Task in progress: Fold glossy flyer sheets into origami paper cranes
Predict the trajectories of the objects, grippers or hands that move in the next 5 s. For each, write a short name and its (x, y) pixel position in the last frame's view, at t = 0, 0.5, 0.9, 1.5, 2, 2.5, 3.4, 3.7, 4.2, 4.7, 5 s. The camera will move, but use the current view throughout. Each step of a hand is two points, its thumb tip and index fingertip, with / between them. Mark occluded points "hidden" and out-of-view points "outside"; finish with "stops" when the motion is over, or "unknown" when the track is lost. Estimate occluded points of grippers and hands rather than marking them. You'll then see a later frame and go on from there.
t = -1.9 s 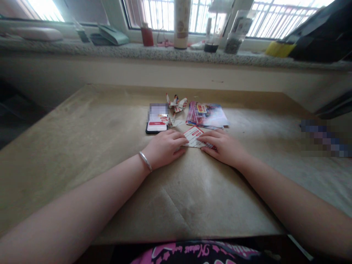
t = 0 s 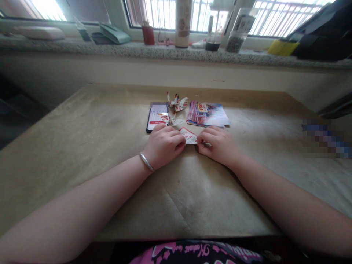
glossy flyer sheet with red-bordered white back: (190, 137) (188, 136) (186, 137) (190, 137) (190, 136) (193, 138) (200, 137) (203, 136) (188, 147) (190, 152) (192, 155)
left hand: (185, 142)/(181, 145) (182, 140)/(178, 143) (181, 140)/(178, 143) (186, 142)/(182, 143) (190, 144)/(185, 146) (185, 142)/(181, 145) (179, 141)/(176, 143) (177, 139)/(174, 141) (181, 145)/(185, 144) (183, 151)/(188, 144) (183, 153)/(187, 144)
right hand: (200, 142)/(200, 145) (211, 139)/(211, 141) (216, 139)/(215, 141) (198, 145)/(201, 145) (194, 145)/(195, 147) (202, 144)/(201, 146) (212, 143)/(212, 146) (215, 143)/(215, 145) (200, 150)/(200, 152) (201, 149)/(201, 151) (202, 147)/(200, 147)

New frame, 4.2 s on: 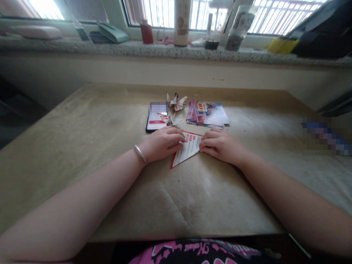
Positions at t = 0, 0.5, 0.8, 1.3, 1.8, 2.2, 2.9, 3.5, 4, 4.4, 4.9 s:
glossy flyer sheet with red-bordered white back: (188, 147) (190, 152) (192, 154) (195, 152) (193, 150) (190, 148) (191, 148) (202, 144) (202, 145) (202, 146) (199, 147)
left hand: (182, 144)/(185, 144) (183, 150)/(188, 143) (183, 152)/(187, 144) (183, 160)/(190, 150) (184, 160)/(191, 150) (187, 154)/(193, 143) (185, 152)/(180, 154) (186, 155)/(188, 155) (185, 155)/(189, 155) (188, 163)/(197, 148) (187, 163)/(196, 149)
right hand: (201, 149)/(200, 151) (201, 148)/(201, 150) (202, 147)/(200, 147) (200, 151)/(193, 141) (200, 152)/(198, 150) (193, 162)/(190, 156) (197, 151)/(201, 156) (213, 135)/(215, 139) (219, 134)/(221, 138) (217, 136)/(218, 136) (207, 147)/(198, 145)

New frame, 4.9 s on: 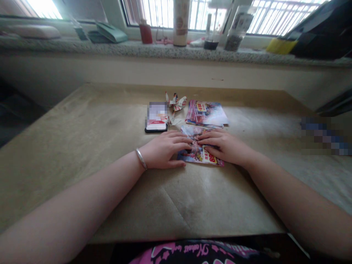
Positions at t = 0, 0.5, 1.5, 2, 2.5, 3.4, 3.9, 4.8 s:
glossy flyer sheet with red-bordered white back: (198, 147) (198, 149) (195, 142) (197, 142) (194, 149) (192, 146) (190, 148) (188, 148)
left hand: (186, 164)/(195, 150) (186, 157)/(185, 156) (181, 149)/(186, 149) (181, 149)/(187, 148) (181, 151)/(190, 146) (185, 148)/(189, 144) (186, 148)/(189, 144) (185, 145)/(187, 141)
right hand: (206, 148)/(197, 146) (204, 150)/(196, 146) (206, 155)/(196, 148) (206, 149)/(204, 152) (208, 148)/(212, 154) (201, 137)/(201, 137) (196, 144)/(191, 142) (195, 143)/(189, 138)

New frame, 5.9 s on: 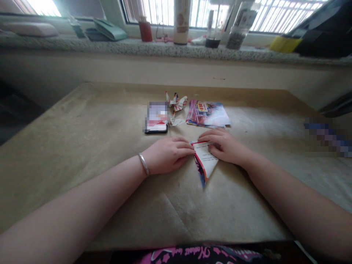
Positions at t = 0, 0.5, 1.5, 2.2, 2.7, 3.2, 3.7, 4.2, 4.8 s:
right hand: (210, 146)/(197, 143) (204, 146)/(197, 143) (204, 145)/(198, 143) (205, 146)/(202, 142) (208, 150)/(204, 151) (216, 155)/(210, 158) (213, 160)/(216, 156) (214, 159)/(220, 152) (215, 154)/(220, 148)

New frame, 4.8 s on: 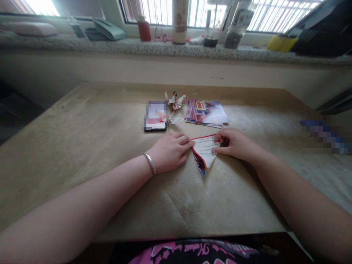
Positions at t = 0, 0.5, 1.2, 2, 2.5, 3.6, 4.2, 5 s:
left hand: (189, 154)/(195, 145) (187, 153)/(195, 146) (187, 154)/(195, 145) (183, 147)/(187, 143) (181, 145)/(184, 141) (186, 151)/(191, 145) (188, 153)/(195, 145) (191, 155)/(199, 148)
right hand: (212, 150)/(217, 144) (212, 143)/(212, 136) (210, 144)/(211, 137) (207, 144)/(206, 136) (208, 142)/(198, 143) (208, 142)/(198, 143) (209, 143)/(201, 140) (209, 146)/(211, 147)

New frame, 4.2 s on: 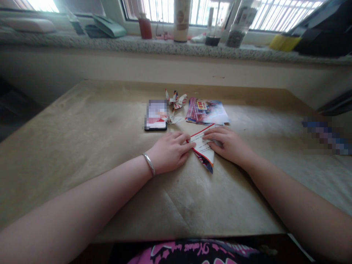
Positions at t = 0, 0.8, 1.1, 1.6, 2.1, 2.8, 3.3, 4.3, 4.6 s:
right hand: (210, 143)/(202, 140) (211, 147)/(212, 147) (212, 146)/(213, 147) (214, 140)/(215, 139) (214, 136)/(215, 133) (214, 135)/(215, 128) (213, 136)/(216, 126) (210, 153)/(214, 134) (211, 160)/(213, 138)

